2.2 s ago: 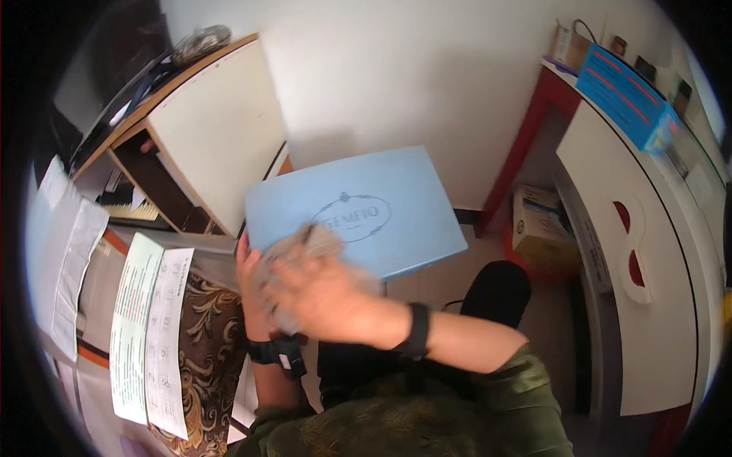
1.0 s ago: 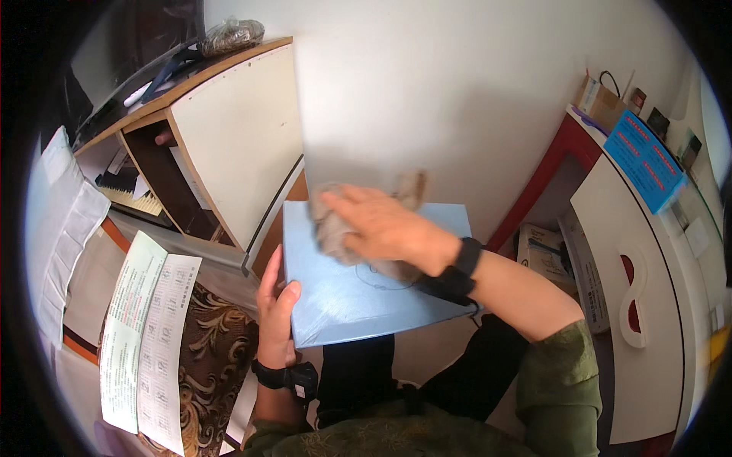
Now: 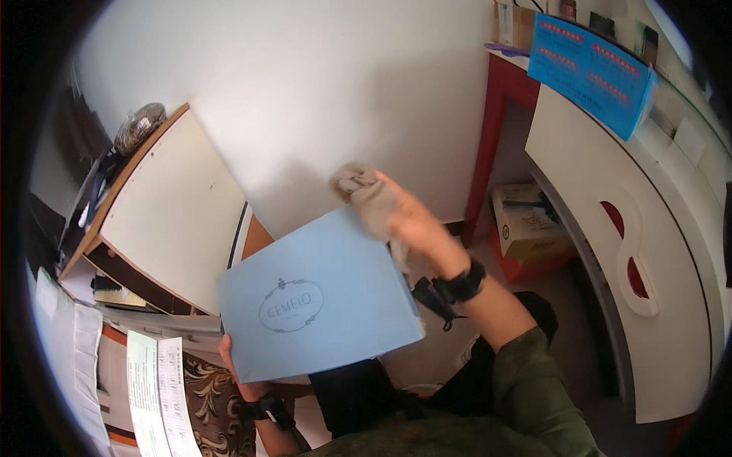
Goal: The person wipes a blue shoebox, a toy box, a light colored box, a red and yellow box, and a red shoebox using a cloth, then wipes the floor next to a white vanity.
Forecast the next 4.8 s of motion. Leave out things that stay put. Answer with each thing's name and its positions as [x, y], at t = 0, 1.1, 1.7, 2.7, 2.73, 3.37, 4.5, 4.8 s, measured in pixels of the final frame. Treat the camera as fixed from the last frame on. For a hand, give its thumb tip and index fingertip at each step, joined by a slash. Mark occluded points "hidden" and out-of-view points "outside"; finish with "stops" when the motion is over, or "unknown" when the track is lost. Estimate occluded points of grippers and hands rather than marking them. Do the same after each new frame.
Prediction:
light blue shoebox: [315, 299] [298, 274] [302, 282] [308, 270] [305, 271] [309, 259] [296, 305] [363, 234]
beige cloth: [369, 203] [384, 231] [411, 157] [415, 241] [407, 245] [386, 250] [316, 243] [318, 267]
left hand: [222, 332]/[242, 313] [225, 334]/[239, 313] [220, 340]/[232, 323] [247, 336]/[256, 311] [249, 336]/[258, 311] [254, 334]/[262, 308] [258, 318]/[266, 292] [257, 316]/[265, 285]
right hand: [379, 211]/[375, 176] [398, 236]/[381, 201] [412, 143]/[397, 115] [404, 272]/[412, 230] [394, 279]/[400, 239] [374, 283]/[372, 257] [334, 258]/[322, 208] [440, 199]/[438, 169]

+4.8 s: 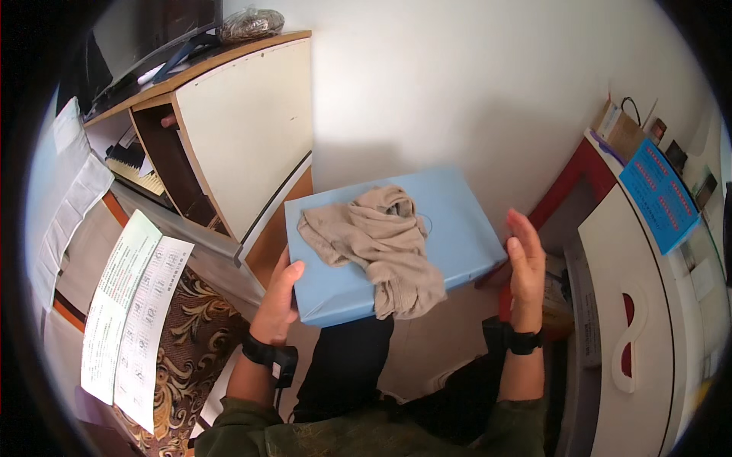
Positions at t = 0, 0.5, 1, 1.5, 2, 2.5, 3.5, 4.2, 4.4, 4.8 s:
light blue shoebox: [435, 234] [460, 256] [453, 260] [433, 262] [411, 260] [444, 276] [428, 277] [441, 275] [446, 296] [446, 269]
beige cloth: [380, 243] [380, 243] [408, 246] [377, 243] [341, 212] [390, 278] [371, 224] [345, 251] [350, 295] [343, 267]
left hand: [302, 262]/[313, 236] [327, 224]/[321, 202] [425, 293]/[437, 247] [360, 290]/[395, 273] [340, 198]/[361, 177] [386, 343]/[413, 336] [376, 196]/[386, 179] [339, 257]/[331, 216] [339, 323]/[324, 270] [341, 268]/[336, 225]
right hand: [513, 235]/[515, 211] [518, 265]/[494, 256] [513, 279]/[494, 257] [511, 294]/[494, 258] [509, 296]/[495, 265] [520, 286]/[499, 262] [528, 269]/[509, 258] [532, 277]/[509, 271] [529, 282]/[508, 274] [541, 260]/[522, 256]

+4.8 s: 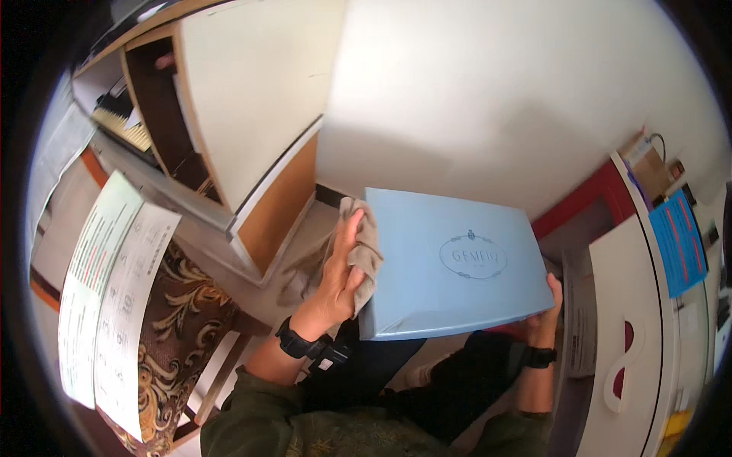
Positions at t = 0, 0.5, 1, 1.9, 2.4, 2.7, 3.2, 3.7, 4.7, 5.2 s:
light blue shoebox: [455, 265] [476, 233] [501, 236] [483, 309] [489, 319] [497, 327] [492, 346] [486, 335] [476, 341] [473, 339]
beige cloth: [357, 257] [343, 250] [372, 258] [403, 322] [411, 257] [410, 295] [453, 295] [487, 236] [402, 272] [412, 262]
left hand: [364, 265]/[357, 211] [364, 247]/[356, 206] [391, 253]/[365, 200] [407, 342]/[410, 296] [432, 238]/[444, 223] [405, 285]/[419, 287] [472, 345]/[492, 294] [498, 224]/[499, 226] [408, 261]/[415, 247] [418, 245]/[423, 231]
right hand: [552, 272]/[533, 264] [589, 221]/[564, 203] [607, 229]/[584, 206] [519, 340]/[527, 309] [479, 381]/[479, 354] [527, 361]/[536, 337] [544, 354]/[523, 340] [538, 354]/[530, 332] [529, 368]/[513, 346] [522, 369]/[514, 346]

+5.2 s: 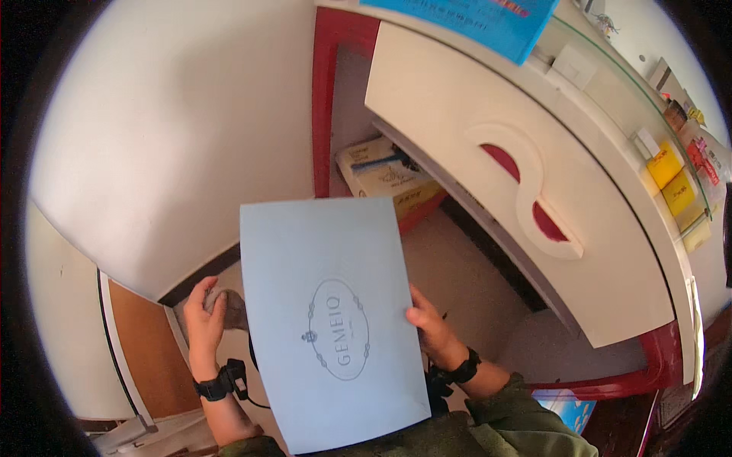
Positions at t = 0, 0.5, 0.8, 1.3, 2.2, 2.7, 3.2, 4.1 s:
light blue shoebox: [332, 326] [328, 317] [330, 322] [334, 329] [355, 302] [385, 314] [482, 303] [521, 339]
beige cloth: [232, 308] [240, 347] [255, 386] [284, 429] hidden hidden [354, 323] [386, 289]
left hand: [219, 293]/[212, 276] [251, 341]/[247, 321] [271, 399]/[255, 360] [309, 447]/[296, 416] [213, 336]/[221, 315] [240, 327]/[252, 311] [413, 232]/[390, 225] [442, 217]/[452, 203]

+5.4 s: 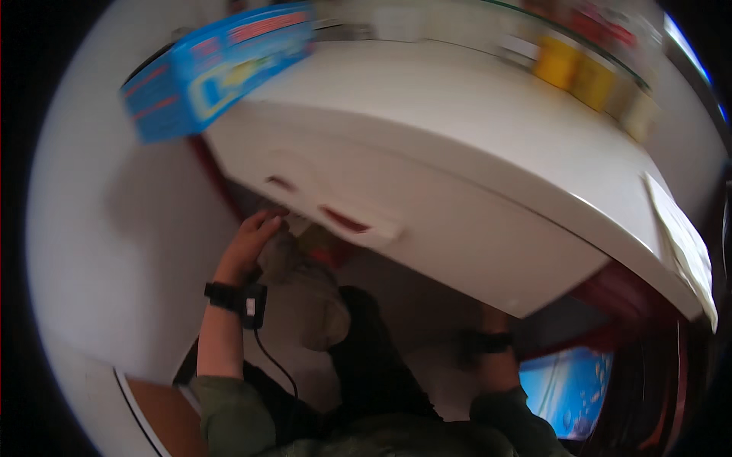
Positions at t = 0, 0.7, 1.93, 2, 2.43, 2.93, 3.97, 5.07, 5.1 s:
beige cloth: [303, 291] [250, 269] [219, 259] [223, 257] [226, 246] [207, 266] [249, 387] [336, 345] [332, 347]
bright blue printed toy box: [217, 74] [217, 74] [217, 74] [217, 74] [225, 95] [233, 102] [299, 310] [413, 305] [410, 301]
left hand: [276, 217]/[281, 208] [227, 217]/[237, 216] [175, 167]/[181, 142] [181, 163]/[184, 138] [169, 162]/[191, 141] [142, 189]/[177, 165] [202, 307]/[218, 301] [347, 292]/[343, 265] [339, 292]/[337, 265]
right hand: [492, 266]/[490, 260] [464, 269]/[462, 263] [279, 150]/[269, 132] [289, 157]/[279, 134] [233, 169]/[247, 107] [238, 178]/[249, 144] [365, 362]/[349, 341] [445, 333]/[441, 317] [440, 331]/[436, 315]

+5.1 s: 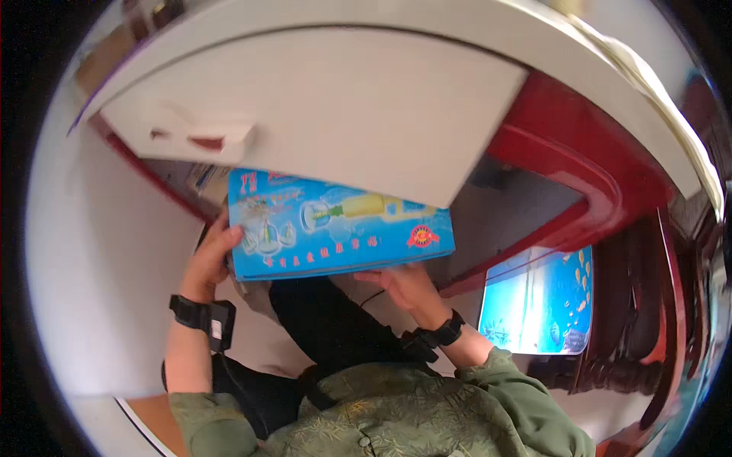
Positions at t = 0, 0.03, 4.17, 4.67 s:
beige cloth: [254, 294] [251, 297] [322, 201] [332, 193]
bright blue printed toy box: [337, 228] [331, 226] [362, 334] [362, 334]
left hand: [241, 227]/[249, 202] [232, 228]/[242, 204] [312, 169]/[312, 154] [321, 165]/[322, 159]

